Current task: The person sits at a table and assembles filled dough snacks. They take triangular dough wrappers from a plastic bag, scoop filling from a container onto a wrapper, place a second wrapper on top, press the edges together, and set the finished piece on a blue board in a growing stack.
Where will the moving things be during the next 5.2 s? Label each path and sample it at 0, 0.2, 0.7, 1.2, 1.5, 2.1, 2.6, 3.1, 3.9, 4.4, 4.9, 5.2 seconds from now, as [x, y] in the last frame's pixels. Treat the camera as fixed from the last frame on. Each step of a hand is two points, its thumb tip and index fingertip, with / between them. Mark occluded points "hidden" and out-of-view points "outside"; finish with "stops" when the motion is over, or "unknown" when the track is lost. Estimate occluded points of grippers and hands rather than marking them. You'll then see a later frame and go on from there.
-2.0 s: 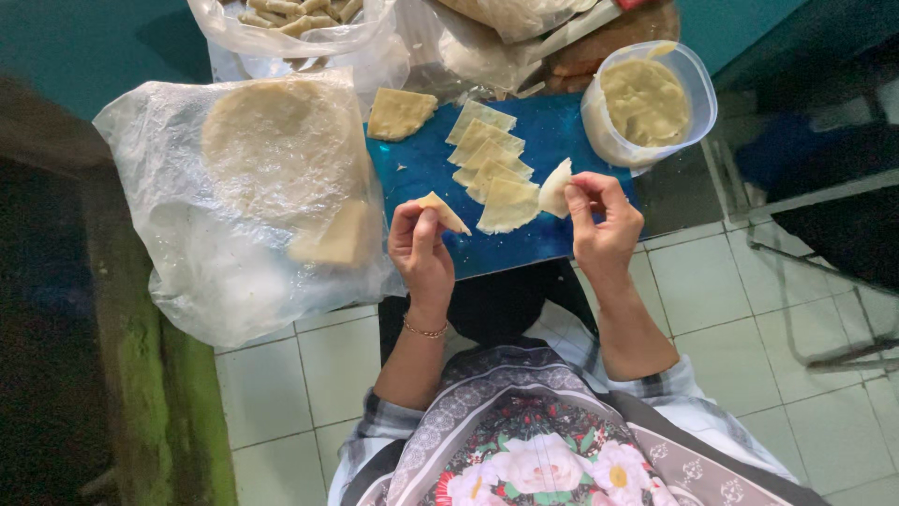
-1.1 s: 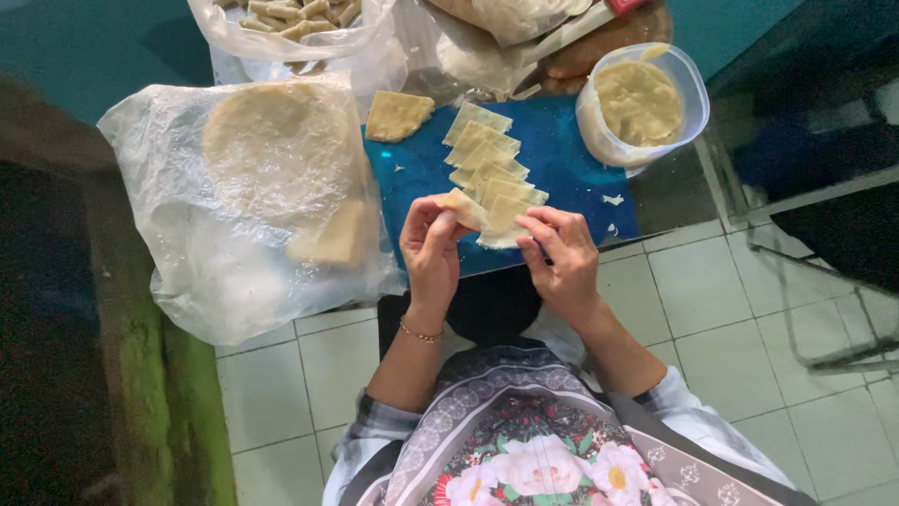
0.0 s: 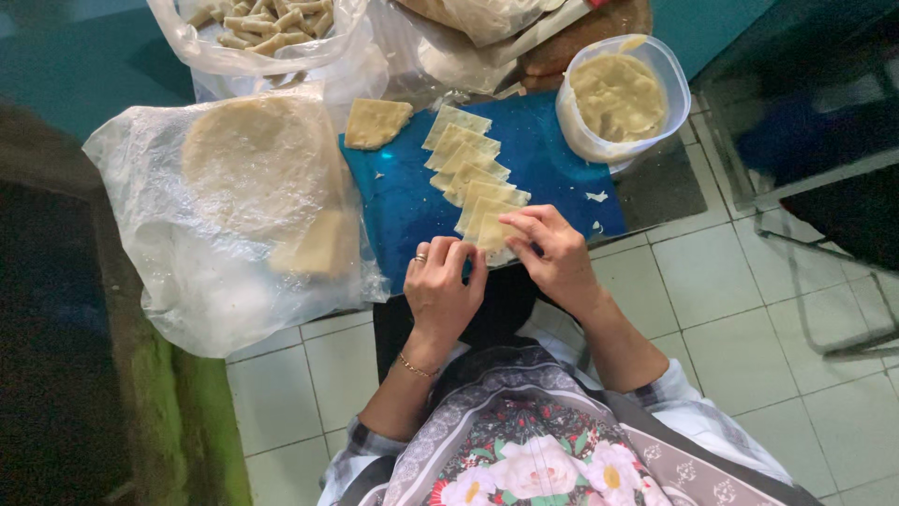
left hand: [480, 251]/[472, 256] [478, 255]/[471, 252] [476, 253]/[477, 244] [481, 249]/[477, 241] [481, 250]/[475, 242] [479, 250]/[474, 243] [478, 249]/[472, 242] [477, 249]/[474, 242] [488, 249]/[487, 240] [496, 249]/[493, 241] stops
right hand: [510, 240]/[505, 218] [508, 245]/[506, 224] [598, 170]/[615, 121] [615, 158]/[612, 132] [613, 162]/[608, 142] [606, 157]/[607, 136] [601, 159]/[611, 126] [619, 164]/[613, 138] [537, 208]/[481, 212] [526, 144]/[466, 152] [518, 106]/[458, 112] [501, 87]/[458, 80]

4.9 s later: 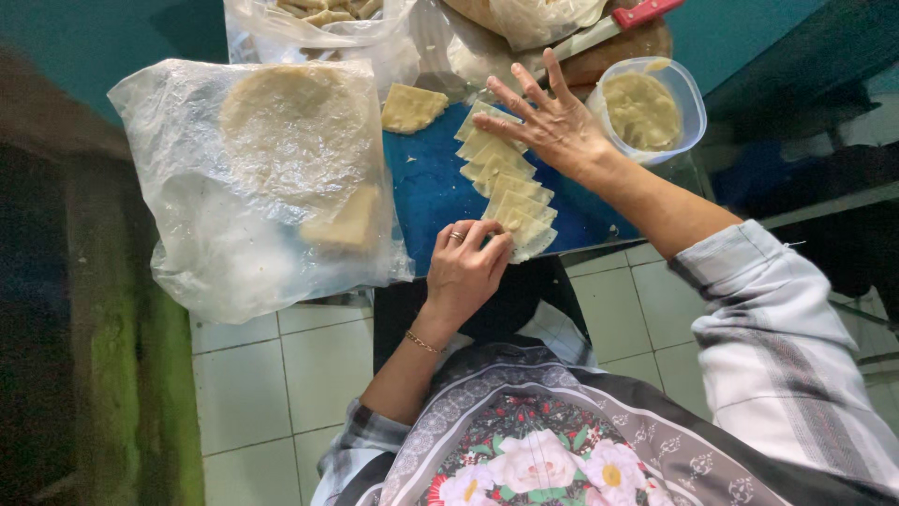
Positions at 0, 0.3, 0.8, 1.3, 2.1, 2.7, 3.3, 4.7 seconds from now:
right hand: [531, 118]/[474, 117] [518, 97]/[477, 86] [543, 229]/[497, 223] [548, 185]/[493, 184] [530, 102]/[493, 85] [524, 269]/[506, 230] [531, 270]/[506, 217] [597, 162]/[627, 105]

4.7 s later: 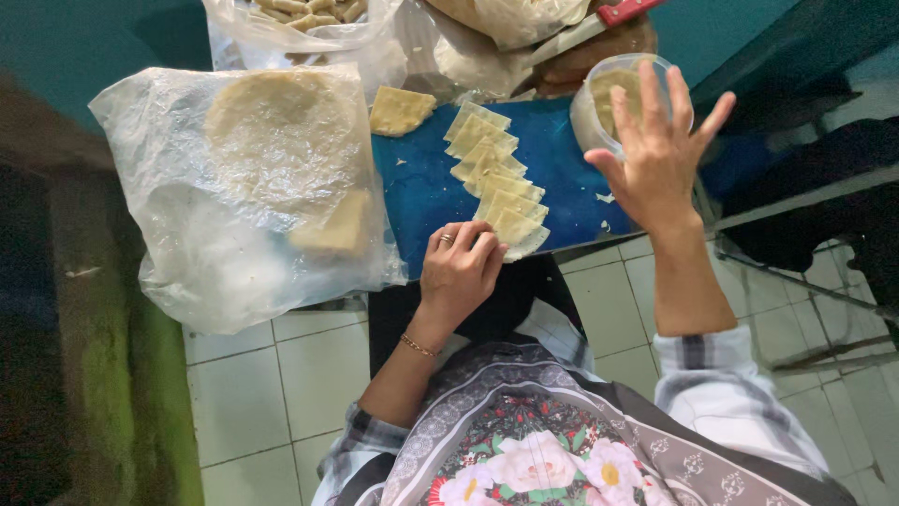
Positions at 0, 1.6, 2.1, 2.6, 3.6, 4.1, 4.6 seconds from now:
small white plastic spoon: hidden hidden hidden [553, 1] [509, 239] [580, 70] hidden
left hand: [503, 246]/[492, 247] [497, 263]/[491, 255] [495, 263]/[492, 253] [489, 259]/[486, 249] [481, 254]/[483, 242] [499, 266]/[502, 247] [484, 271]/[474, 255]

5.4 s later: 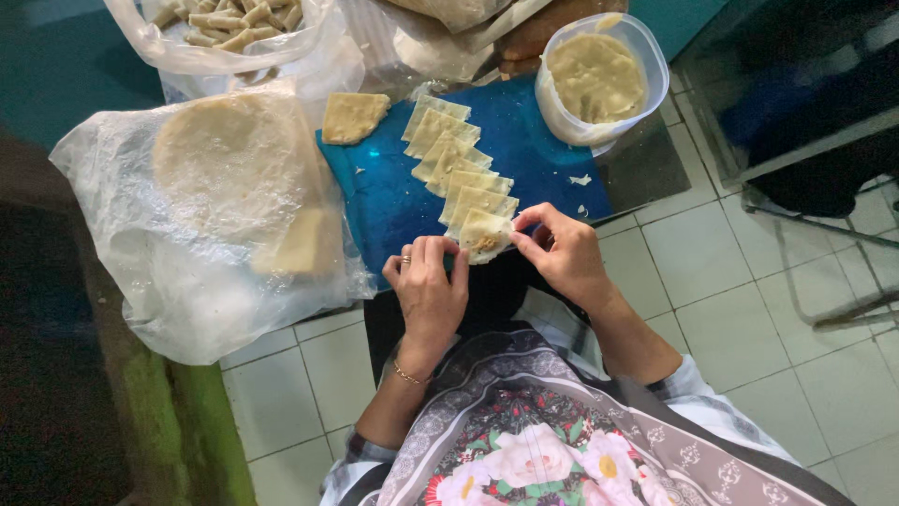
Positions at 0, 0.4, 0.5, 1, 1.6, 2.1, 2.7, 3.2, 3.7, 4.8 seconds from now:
left hand: [466, 251]/[452, 249] [476, 267]/[466, 253] [475, 267]/[472, 259] [472, 271]/[478, 255] [490, 263]/[467, 248] [484, 255]/[469, 241] [480, 265]/[484, 252] [481, 258]/[483, 247] [485, 257]/[482, 253] [484, 265]/[482, 254]
right hand: [513, 233]/[521, 223] [515, 235]/[530, 207] [515, 234]/[529, 208] [510, 239]/[517, 217] [502, 267]/[502, 234] [496, 268]/[497, 238] [501, 260]/[490, 245] [492, 252]/[492, 244] [498, 261]/[497, 249] [498, 263]/[495, 250]

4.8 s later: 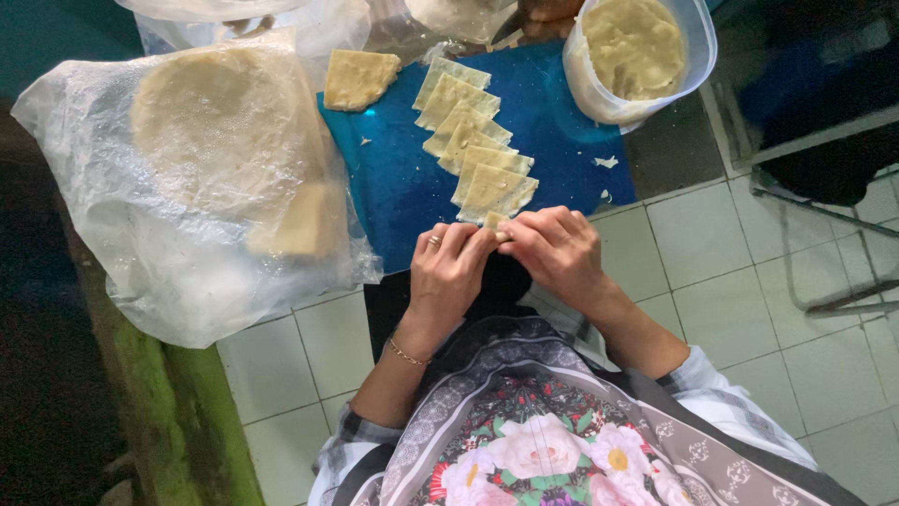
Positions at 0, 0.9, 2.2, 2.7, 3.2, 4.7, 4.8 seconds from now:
small white plastic spoon: hidden hidden hidden hidden outside [501, 192] [504, 190]
left hand: [492, 245]/[490, 234] [487, 251]/[490, 233] [389, 234]/[381, 218] [485, 259]/[480, 254] [478, 231]/[475, 230] [473, 226]/[487, 203] [471, 223]/[485, 202]

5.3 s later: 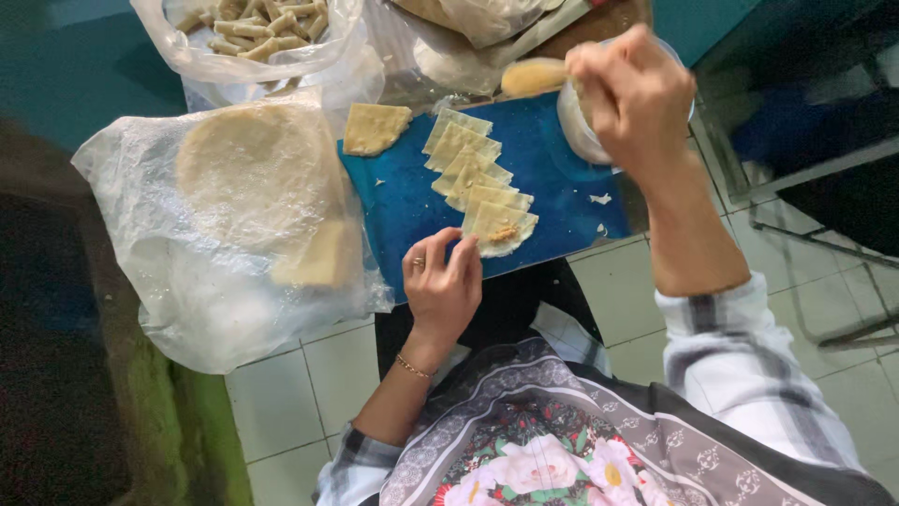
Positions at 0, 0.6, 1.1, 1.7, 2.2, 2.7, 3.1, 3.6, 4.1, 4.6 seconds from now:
left hand: [476, 251]/[474, 237] [484, 249]/[468, 248] [481, 242]/[469, 248] [489, 252]/[480, 247] [502, 269]/[499, 255] [492, 270]/[501, 250] [490, 245]/[493, 241] [496, 242]/[492, 240] [489, 231]/[489, 230] [491, 229]/[485, 226]
right hand: [584, 71]/[578, 73] [526, 162]/[531, 158] [525, 224]/[533, 216] [522, 237]/[522, 228] [518, 263]/[518, 234] [515, 263]/[507, 244] [509, 251]/[507, 239] [506, 238]/[507, 229] [501, 229]/[505, 220] [508, 235]/[511, 226]

